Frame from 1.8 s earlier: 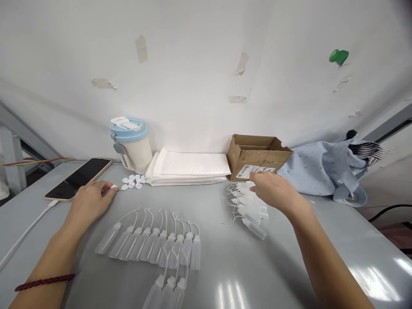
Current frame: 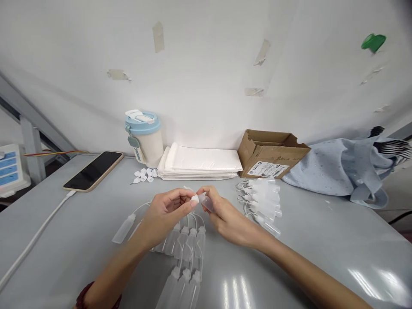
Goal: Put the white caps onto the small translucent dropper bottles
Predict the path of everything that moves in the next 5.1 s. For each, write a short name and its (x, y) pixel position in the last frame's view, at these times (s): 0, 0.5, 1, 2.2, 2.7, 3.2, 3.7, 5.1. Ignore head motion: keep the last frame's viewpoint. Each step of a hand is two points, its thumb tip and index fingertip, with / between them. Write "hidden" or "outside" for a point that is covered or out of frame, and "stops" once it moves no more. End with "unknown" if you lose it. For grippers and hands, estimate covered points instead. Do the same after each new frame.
translucent dropper bottle: (207, 203) (203, 205) (202, 209) (207, 204) (207, 204) (206, 206) (206, 205) (216, 209)
white needle-tip cap: (195, 198) (194, 203) (194, 209) (198, 202) (196, 200) (196, 203) (197, 204) (206, 208)
left hand: (196, 200)/(197, 200) (196, 202)/(198, 206) (195, 206)/(188, 221) (198, 199)/(200, 203) (198, 201)/(200, 205) (198, 202)/(199, 210) (198, 202)/(199, 211) (202, 207)/(202, 216)
right hand: (214, 214)/(196, 197) (200, 208)/(197, 206) (202, 209)/(199, 210) (203, 208)/(200, 200) (205, 206)/(199, 201) (205, 205)/(198, 204) (204, 204)/(200, 203) (208, 212)/(217, 218)

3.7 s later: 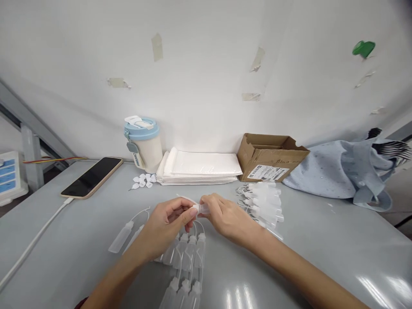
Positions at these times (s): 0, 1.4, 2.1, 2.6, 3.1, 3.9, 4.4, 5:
translucent dropper bottle: (205, 209) (215, 214) (212, 223) (260, 178) (254, 181) hidden hidden hidden
translucent dropper bottle: (194, 297) (194, 297) (194, 297) (194, 297) (194, 297) (194, 297) (193, 308) (226, 232)
white needle-tip cap: (196, 209) (205, 212) (202, 220) (251, 176) (242, 182) hidden hidden hidden
white needle-tip cap: hidden hidden hidden hidden hidden (139, 179) (160, 194) (202, 225)
left hand: (197, 206)/(198, 216) (201, 212)/(201, 221) (203, 218)/(199, 235) (133, 181)/(136, 181) (136, 186)/(135, 185) (141, 182)/(137, 174) unknown
right hand: (203, 209)/(199, 208) (207, 217)/(217, 223) (205, 230)/(218, 235) (254, 182)/(260, 185) (262, 179)/(265, 180) outside/(193, 294) outside/(196, 295) (230, 250)/(218, 219)

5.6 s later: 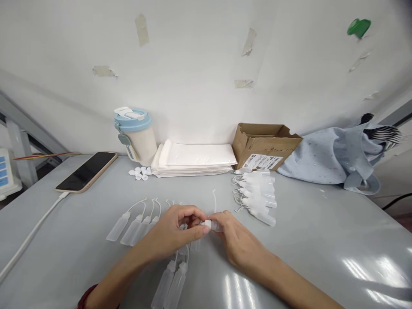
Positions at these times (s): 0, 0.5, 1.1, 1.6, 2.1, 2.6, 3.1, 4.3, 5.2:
translucent dropper bottle: (217, 227) (214, 228) (219, 225) (220, 221) (219, 223) (220, 222) (222, 225) (222, 238) (257, 177)
white needle-tip cap: (207, 224) (207, 228) (210, 224) (212, 220) (210, 222) (212, 220) (211, 223) (207, 236) (246, 176)
left hand: (209, 225)/(207, 230) (211, 228)/(202, 239) (211, 228)/(213, 228) (211, 224)/(217, 227) (214, 224)/(213, 228) (214, 222)/(214, 223) (214, 226)/(214, 228) (206, 235)/(209, 242) (136, 177)/(135, 171)
right hand: (218, 230)/(205, 220) (219, 228)/(207, 225) (223, 228)/(210, 221) (222, 227)/(210, 216) (223, 225)/(211, 220) (223, 225)/(211, 216) (222, 226)/(214, 217) (220, 223)/(226, 249) (264, 183)/(263, 178)

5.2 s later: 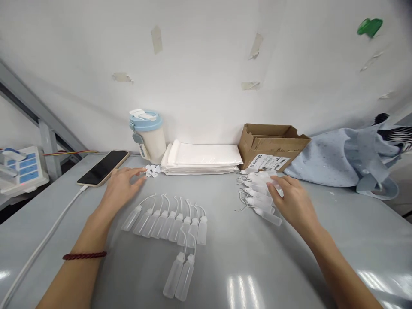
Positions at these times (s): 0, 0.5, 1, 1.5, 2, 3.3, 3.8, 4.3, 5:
translucent dropper bottle: (202, 232) (202, 232) (202, 232) (202, 232) (202, 232) (222, 218) (217, 220) (226, 223) (223, 224)
white needle-tip cap: hidden hidden hidden (155, 177) (192, 195) (207, 206) (209, 214) (214, 216) (214, 218)
left hand: (146, 174)/(146, 169) (151, 177)/(155, 173) (152, 178)/(155, 172) (157, 178)/(158, 177) (190, 196)/(193, 197) (210, 207)/(217, 204) (212, 213)/(215, 219) (213, 218)/(222, 218) (215, 219)/(215, 209)
right hand: (270, 184)/(270, 178) (274, 187)/(277, 182) (272, 189)/(273, 182) (253, 197)/(249, 189) (197, 271)/(199, 216) (223, 229)/(210, 205) (226, 232)/(208, 207) (231, 234)/(221, 211) (223, 214)/(222, 214)

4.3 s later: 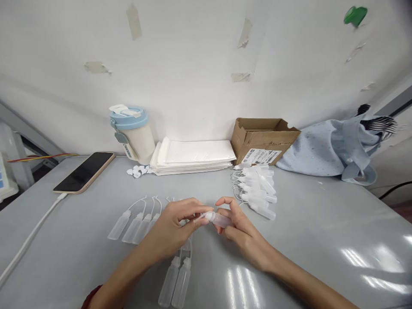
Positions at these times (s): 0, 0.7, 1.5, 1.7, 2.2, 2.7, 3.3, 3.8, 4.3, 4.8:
left hand: (208, 218)/(217, 217) (210, 219)/(210, 208) (212, 222)/(218, 216) (213, 216)/(218, 218) (213, 222)/(217, 224) (210, 216)/(210, 217) (211, 213)/(212, 221) (213, 220)/(215, 228) (211, 213)/(214, 224) (215, 219)/(216, 229)
right hand: (228, 232)/(216, 209) (218, 213)/(217, 213) (217, 223)/(216, 217) (217, 227)/(215, 217) (217, 220)/(217, 215) (221, 223)/(215, 217) (224, 223)/(215, 211) (220, 210)/(223, 234) (223, 223)/(213, 218) (222, 213)/(209, 222)

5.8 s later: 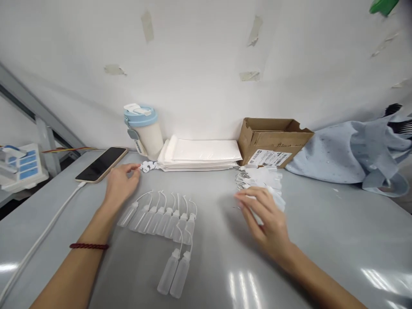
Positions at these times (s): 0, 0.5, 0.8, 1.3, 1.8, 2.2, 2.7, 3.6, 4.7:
translucent dropper bottle: (180, 276) (180, 276) (180, 276) (180, 276) (181, 278) (213, 244) (231, 228) (231, 230) (233, 233)
white needle-tip cap: hidden hidden (148, 174) (148, 177) (150, 178) (143, 171) (215, 214) (220, 221) (220, 228)
left hand: (145, 169)/(141, 165) (149, 174)/(148, 169) (151, 178)/(149, 171) (150, 180)/(149, 174) (152, 181)/(150, 176) (150, 174)/(151, 174) (213, 214)/(219, 214) (220, 222)/(216, 224) (222, 233)/(228, 232)
right hand: (245, 206)/(233, 200) (210, 270)/(198, 258) outside/(186, 256) outside/(184, 256) (168, 305)/(187, 264) (210, 264)/(214, 228) (223, 232)/(216, 216) (227, 236)/(226, 221) (226, 238)/(220, 217)

